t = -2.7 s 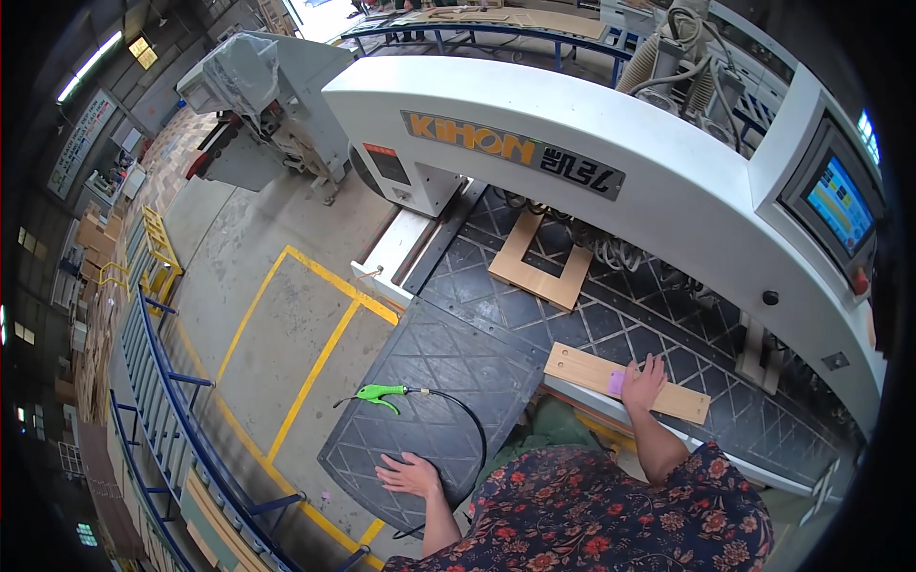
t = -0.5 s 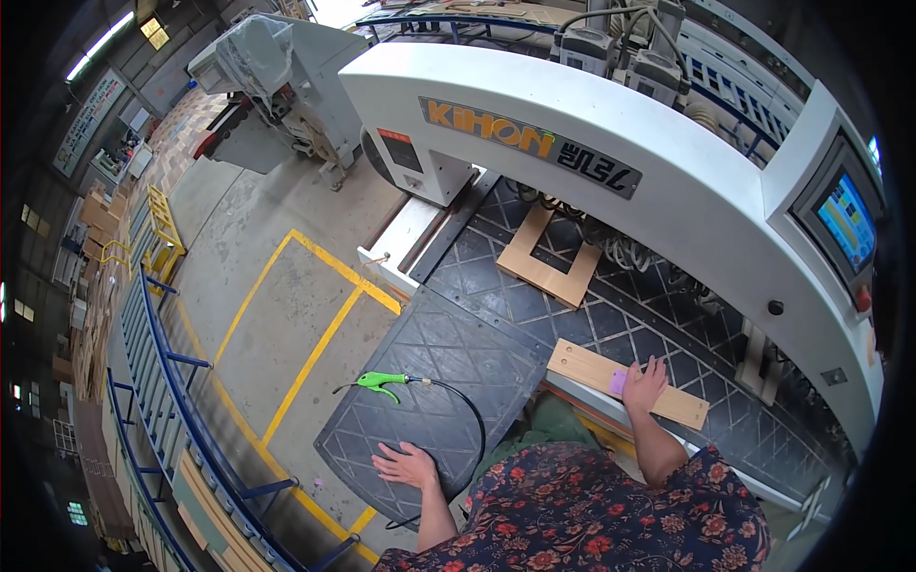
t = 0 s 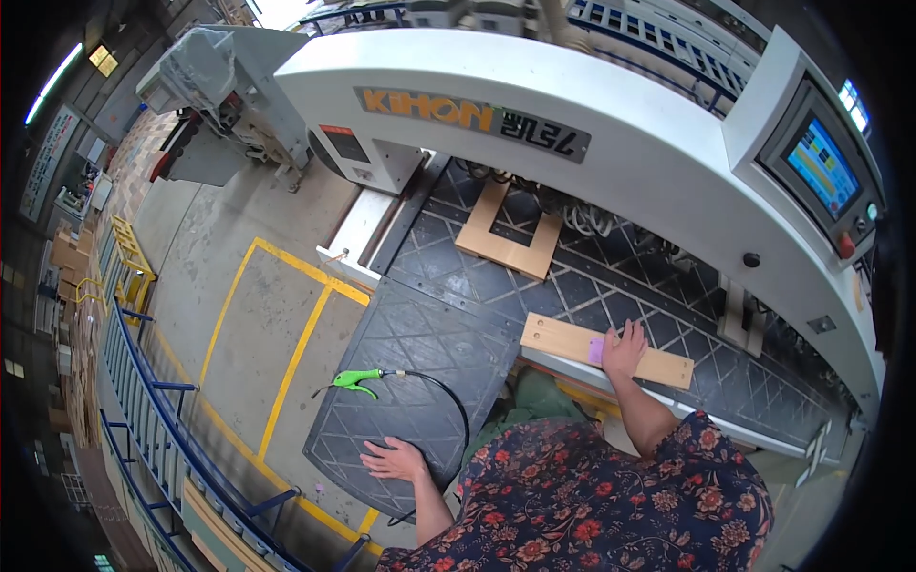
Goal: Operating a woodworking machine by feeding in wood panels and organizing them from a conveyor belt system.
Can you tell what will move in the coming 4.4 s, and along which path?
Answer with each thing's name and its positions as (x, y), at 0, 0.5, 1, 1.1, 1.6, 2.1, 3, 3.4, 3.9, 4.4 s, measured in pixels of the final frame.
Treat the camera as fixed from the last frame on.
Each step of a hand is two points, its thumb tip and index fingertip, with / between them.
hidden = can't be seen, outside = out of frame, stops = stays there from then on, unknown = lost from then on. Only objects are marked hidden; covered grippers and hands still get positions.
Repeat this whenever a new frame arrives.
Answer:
short wooden plank with purple sticker: (605, 350) (604, 351) (569, 361) (554, 369) (458, 472) (425, 431) (504, 453) (521, 482) (533, 477) (527, 469)
long wooden plank with drilled holes: hidden hidden hidden hidden hidden hidden (721, 265) (721, 265) (626, 224) (619, 236)
rectangular wooden frame jig: (512, 226) (512, 226) (512, 226) (512, 226) (507, 227) (514, 286) stops
small whitish frame jig: (744, 317) (744, 317) (744, 317) (744, 317) (744, 317) (744, 317) (719, 359) (713, 366) stops
left hand: (387, 440)/(364, 445) (383, 413)/(361, 411) (555, 388)/(563, 345) (545, 394)/(542, 349) (467, 499)/(441, 474) (452, 451)/(415, 428) (529, 455)/(491, 458) (545, 481)/(508, 488) (559, 475)/(523, 486) (552, 468)/(516, 478)
right hand: (612, 332)/(630, 321) (592, 367)/(612, 330) (573, 384)/(571, 338) (560, 391)/(549, 347) (504, 275)/(506, 245) (597, 312)/(607, 294) (685, 342)/(695, 328) (619, 227)/(639, 215) (626, 244)/(631, 218) (633, 262)/(636, 234)

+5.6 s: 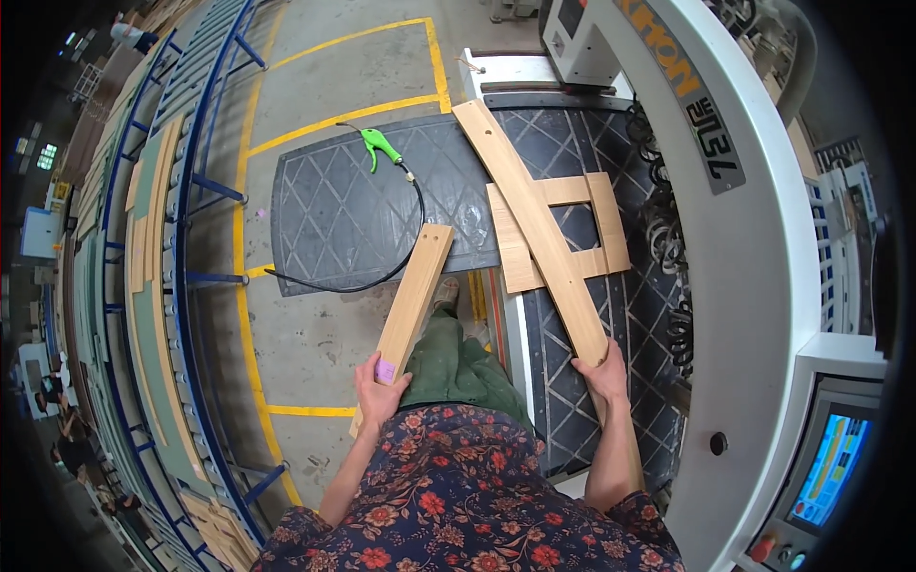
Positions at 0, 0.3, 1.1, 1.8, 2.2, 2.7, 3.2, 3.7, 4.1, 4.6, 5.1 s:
short wooden plank with purple sticker: (391, 355) (391, 353) (340, 293) (324, 273) (322, 276) (323, 273) (323, 273) (319, 275) (255, 310) (206, 383) (213, 400)
long wooden plank with drilled holes: (575, 307) (575, 303) (566, 308) (583, 312) (572, 317) (432, 331) (436, 358) (444, 365) (421, 310) (250, 266) (162, 320)
left hand: (407, 378)/(377, 354) (408, 376)/(379, 353) (361, 315)/(331, 296) (349, 293)/(311, 275) (344, 295)/(308, 272) (383, 255)/(421, 257) (384, 282)/(421, 293) (332, 326)/(296, 307) (287, 365)/(257, 345) (238, 405)/(232, 405) (224, 395)/(224, 395)
right hand: (576, 363)/(602, 338) (579, 363)/(600, 339) (579, 372)/(598, 369) (603, 372)/(599, 397) (587, 390)/(582, 418) (510, 313)/(461, 337) (458, 389)/(445, 392) (455, 441)/(453, 444) (421, 384)/(415, 378) (262, 329)/(268, 330) (157, 330)/(183, 327)

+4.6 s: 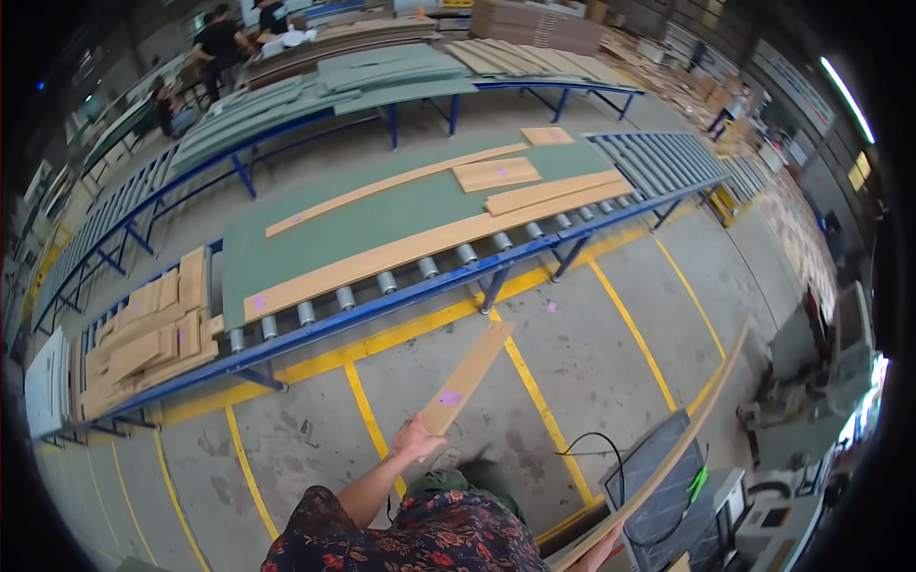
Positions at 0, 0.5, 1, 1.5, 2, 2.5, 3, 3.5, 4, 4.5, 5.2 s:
short wooden plank with purple sticker: (454, 392) (417, 392) (386, 391) (359, 389) (428, 393) (519, 391) (620, 381) (675, 520) (706, 542) (706, 559) (708, 554)
long wooden plank with drilled holes: (658, 479) (518, 320) (430, 265) (426, 243) (478, 185) (478, 185) (478, 185) hidden hidden hidden hidden
left hand: (444, 442)/(422, 417) (410, 383)/(401, 373) (394, 389)/(386, 384) (374, 416)/(368, 420) (350, 323)/(345, 325) (501, 296)/(501, 284) (556, 392)/(583, 358) (637, 510)/(660, 490) (685, 533)/(705, 518) (690, 554)/(706, 541) (693, 548)/(706, 536)
right hand: (624, 518)/(605, 507) (540, 341)/(541, 370) (445, 244)/(468, 260) (424, 211)/(444, 216) (442, 223)/(450, 230) (500, 402)/(489, 410) (549, 457)/(546, 450) (563, 557)/(559, 554) outside outside outside

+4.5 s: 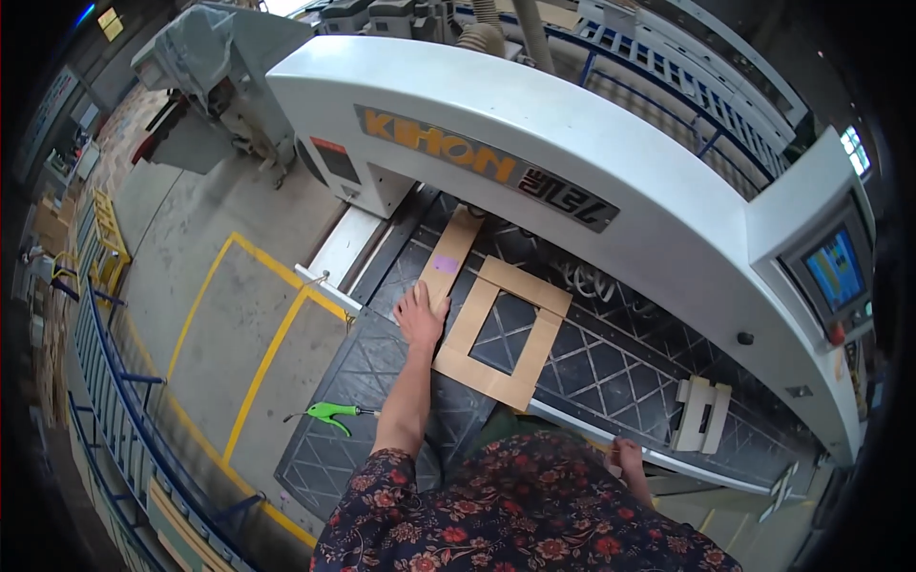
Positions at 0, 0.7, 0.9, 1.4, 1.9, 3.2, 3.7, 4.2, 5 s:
short wooden plank with purple sticker: (448, 259) (454, 255) (454, 259) (471, 257) (452, 258) stops
left hand: (446, 301)/(420, 282) (435, 303)/(411, 286) (426, 297)/(404, 276) (441, 301)/(421, 276) (433, 307)/(407, 284) (481, 377)/(431, 341) unknown
right hand: (617, 439)/(612, 446) (657, 412)/(645, 423) (748, 399)/(750, 397) (791, 418)/(795, 416) (708, 409)/(696, 414) unknown

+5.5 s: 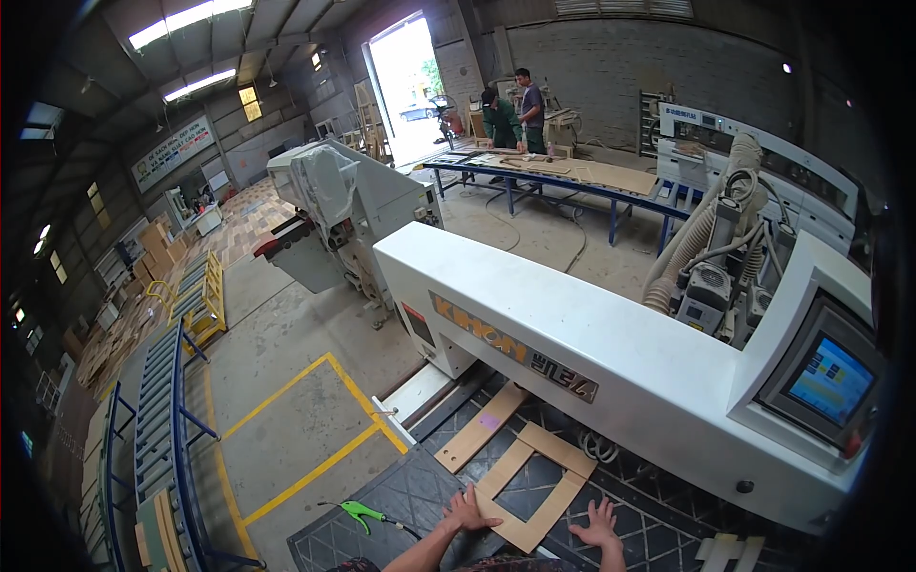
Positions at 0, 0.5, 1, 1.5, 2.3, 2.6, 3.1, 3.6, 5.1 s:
rectangular wooden frame jig: (532, 486) (532, 486) (532, 486) (532, 486) (532, 486) (532, 486) (533, 489) (542, 492) (614, 524)

